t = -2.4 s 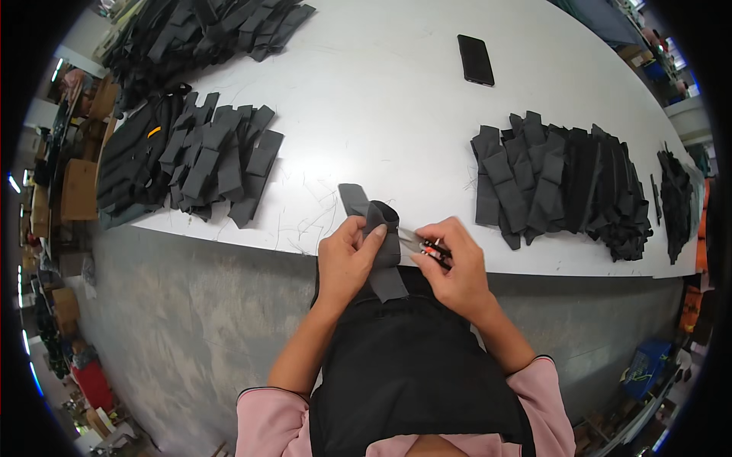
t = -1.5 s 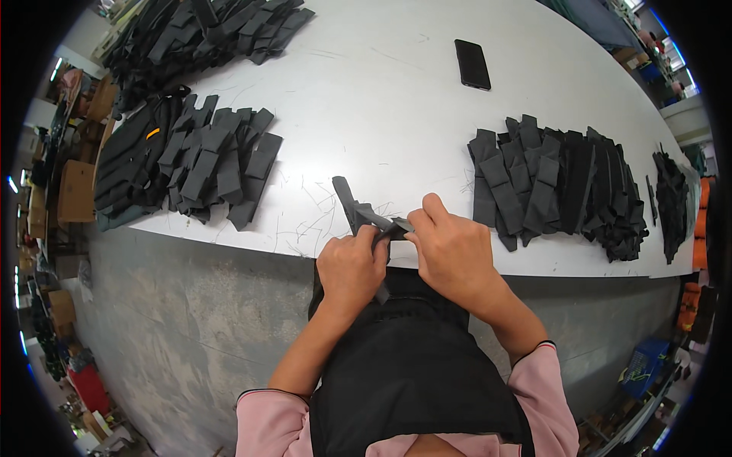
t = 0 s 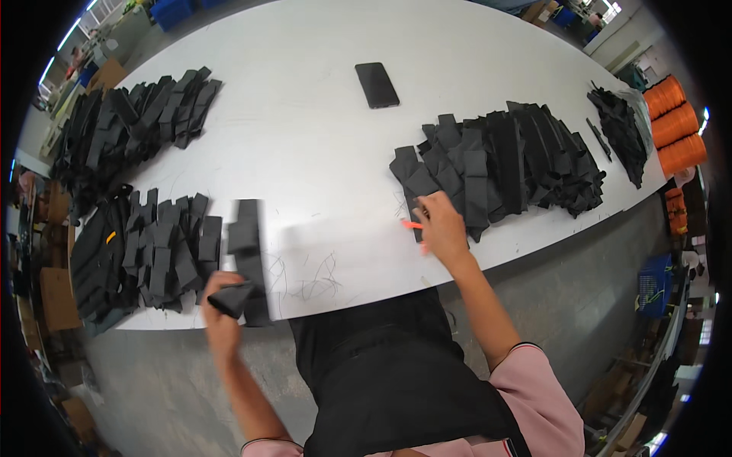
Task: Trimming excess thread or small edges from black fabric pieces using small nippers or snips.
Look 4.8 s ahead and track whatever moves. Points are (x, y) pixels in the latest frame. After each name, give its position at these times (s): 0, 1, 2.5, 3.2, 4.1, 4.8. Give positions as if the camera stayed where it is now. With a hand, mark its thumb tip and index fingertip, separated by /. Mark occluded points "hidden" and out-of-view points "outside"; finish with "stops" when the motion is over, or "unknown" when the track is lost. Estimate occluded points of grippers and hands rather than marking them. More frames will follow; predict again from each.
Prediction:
small metal thread snips with orange cord: (423, 211) (380, 258) (356, 287) (349, 291) (349, 295) (351, 308)
dark gray stitched fabric strap: (246, 263) (197, 219) stops
dark gray stitched fabric strap: (419, 185) (311, 257) (324, 307) (329, 310) (324, 325) (317, 339)
left hand: (239, 289)/(238, 284) (344, 274)/(312, 245) (299, 273)/(323, 293) (306, 274)/(325, 294) (314, 276)/(333, 300) (324, 282)/(337, 308)
right hand: (415, 213)/(421, 202) (354, 275)/(352, 263) (352, 296)/(346, 272) (359, 298)/(350, 282) (356, 300)/(349, 289) (364, 305)/(344, 311)

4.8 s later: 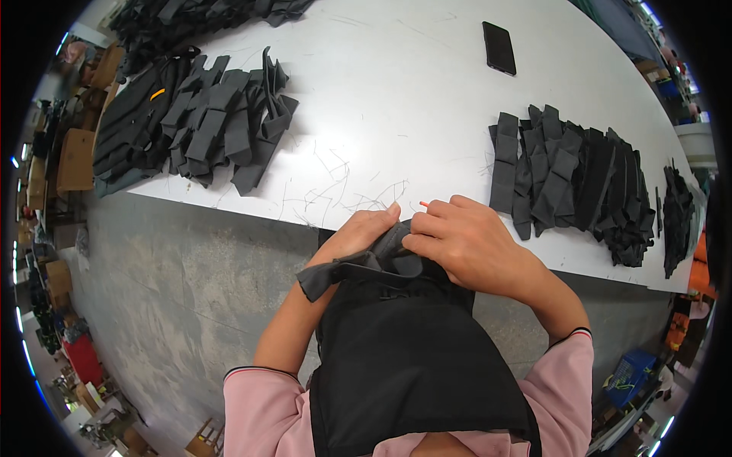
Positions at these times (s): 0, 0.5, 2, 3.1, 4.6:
small metal thread snips with orange cord: (421, 243) (417, 253) (413, 264) (428, 249) (433, 239)
dark gray stitched fabric strap: (368, 263) (365, 272) (369, 281) (412, 222) (400, 253)
left hand: (398, 204)/(399, 237) (399, 218)/(399, 253) (414, 231)/(415, 263) (403, 226)/(402, 212) (410, 225)/(417, 210)
right hand: (437, 245)/(416, 242) (421, 266)/(411, 251) (426, 268)/(415, 257) (421, 249)/(430, 242) (430, 248)/(417, 234)

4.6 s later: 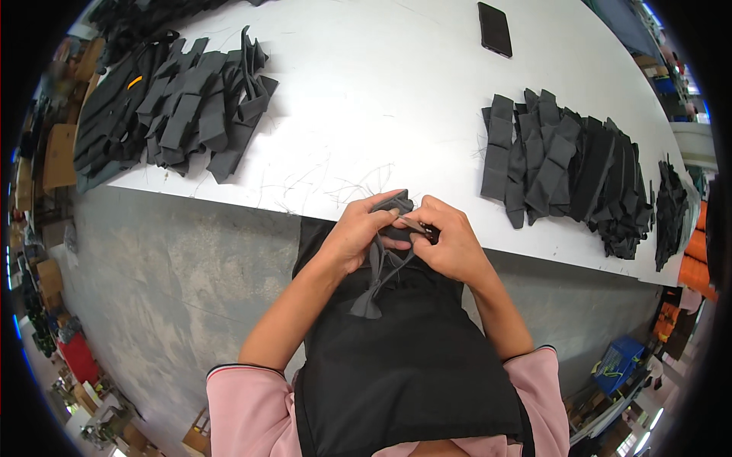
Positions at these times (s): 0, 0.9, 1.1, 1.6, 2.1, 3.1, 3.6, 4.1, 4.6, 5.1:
small metal thread snips with orange cord: (421, 227) (459, 240) (438, 225) hidden hidden hidden (431, 229) (432, 222) (403, 218) (422, 221)
dark gray stitched fabric strap: (385, 242) (391, 236) (389, 238) (386, 263) (385, 268) (386, 267) (396, 211) (369, 193) (367, 187) (369, 185)
left hand: (397, 212)/(404, 195) (393, 207)/(396, 193) (395, 207)/(399, 194) (405, 222)/(417, 214) (410, 232)/(425, 222) (412, 232)/(426, 218) (399, 210)/(378, 164) (383, 226)/(367, 183) (384, 218)/(357, 179) (383, 216)/(357, 178)
right hand: (418, 238)/(404, 222) (419, 246)/(423, 240) (438, 231)/(437, 210) (441, 243)/(438, 237) (434, 247)/(438, 241) (444, 247)/(421, 238) (421, 224)/(418, 218) (420, 221)/(421, 202) (413, 233)/(413, 210) (416, 225)/(417, 209)

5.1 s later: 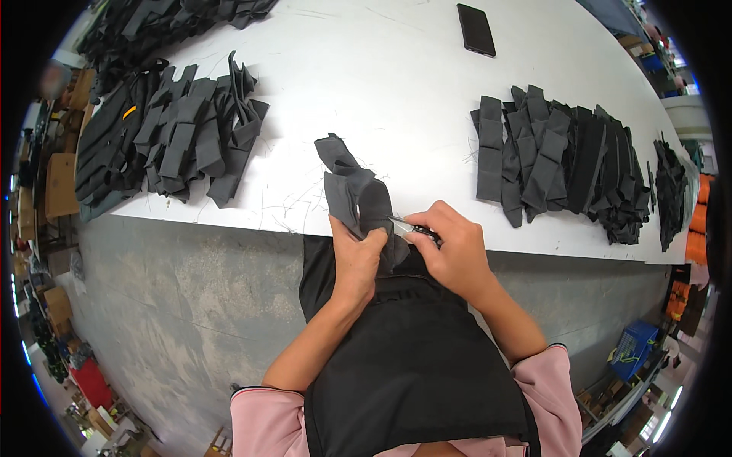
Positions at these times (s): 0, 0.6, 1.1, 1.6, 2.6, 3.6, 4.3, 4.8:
small metal thread snips with orange cord: (419, 231) (399, 232) (408, 233) (385, 214) (383, 255) (403, 261) (415, 242) (416, 235)
dark gray stitched fabric strap: (365, 200) (367, 199) (365, 198) (348, 180) (347, 188) (350, 188) (360, 197) (365, 198)
left hand: (381, 229)/(353, 193) (383, 229)/(356, 193) (381, 228)/(358, 191) (343, 191)/(368, 184) (323, 183)/(364, 169) (330, 190)/(361, 169) (346, 206)/(369, 187) (345, 206)/(364, 193)
right hand: (413, 235)/(413, 219) (411, 243)/(409, 228) (414, 241)/(413, 226) (378, 224)/(381, 208) (386, 257)/(388, 247) (400, 258)/(402, 246) (413, 243)/(417, 231) (418, 241)/(423, 227)

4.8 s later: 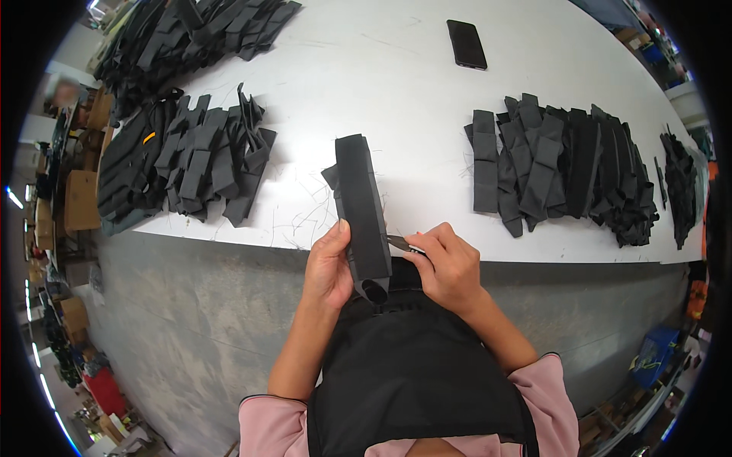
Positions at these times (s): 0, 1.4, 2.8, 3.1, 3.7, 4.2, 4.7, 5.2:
small metal thread snips with orange cord: (409, 247) (402, 253) (417, 234) (406, 224) (408, 226) (415, 230) (387, 229) (426, 192)
dark gray stitched fabric strap: (363, 215) (350, 228) (358, 234) (363, 240) (367, 239) (367, 242) (373, 247) (382, 255)
left hand: (344, 222)/(363, 211) (354, 230)/(360, 243) (348, 217)/(369, 219) (356, 225)/(373, 232) (364, 226)/(376, 231) (366, 227)/(375, 232) (379, 243)/(385, 239) (372, 238)/(373, 195)
right hand: (412, 253)/(415, 239) (396, 259)/(397, 245) (412, 242)/(415, 219) (407, 228)/(403, 211) (413, 231)/(410, 214) (411, 234)/(410, 218) (393, 234)/(390, 221) (403, 210)/(404, 206)

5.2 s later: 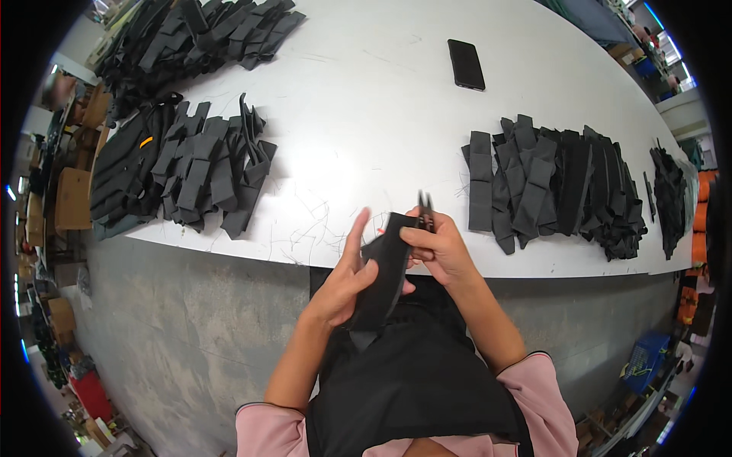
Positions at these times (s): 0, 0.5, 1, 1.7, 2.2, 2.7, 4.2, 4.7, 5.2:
small metal thread snips with orange cord: (426, 214) (412, 226) (425, 229) (424, 226) (432, 227) (432, 228) (419, 208) (458, 239) (464, 228)
dark gray stitched fabric strap: (383, 274) (377, 248) (357, 231) (366, 230) (362, 233) (364, 236) (399, 236) (405, 234) (419, 226)
left hand: (376, 259)/(374, 215) (383, 242)/(384, 219) (376, 251)/(378, 221) (378, 252)/(391, 223) (374, 252)/(389, 225) (377, 255)/(391, 230) (392, 247)/(389, 234) (416, 237)/(414, 227) (429, 220)/(426, 213)
right hand: (403, 231)/(404, 227) (406, 229)/(412, 214) (416, 236)/(419, 221) (416, 235)/(418, 225) (426, 237)/(429, 222) (427, 240)/(429, 224) (406, 219)/(405, 222) (445, 236)/(451, 224) (454, 238)/(466, 215)

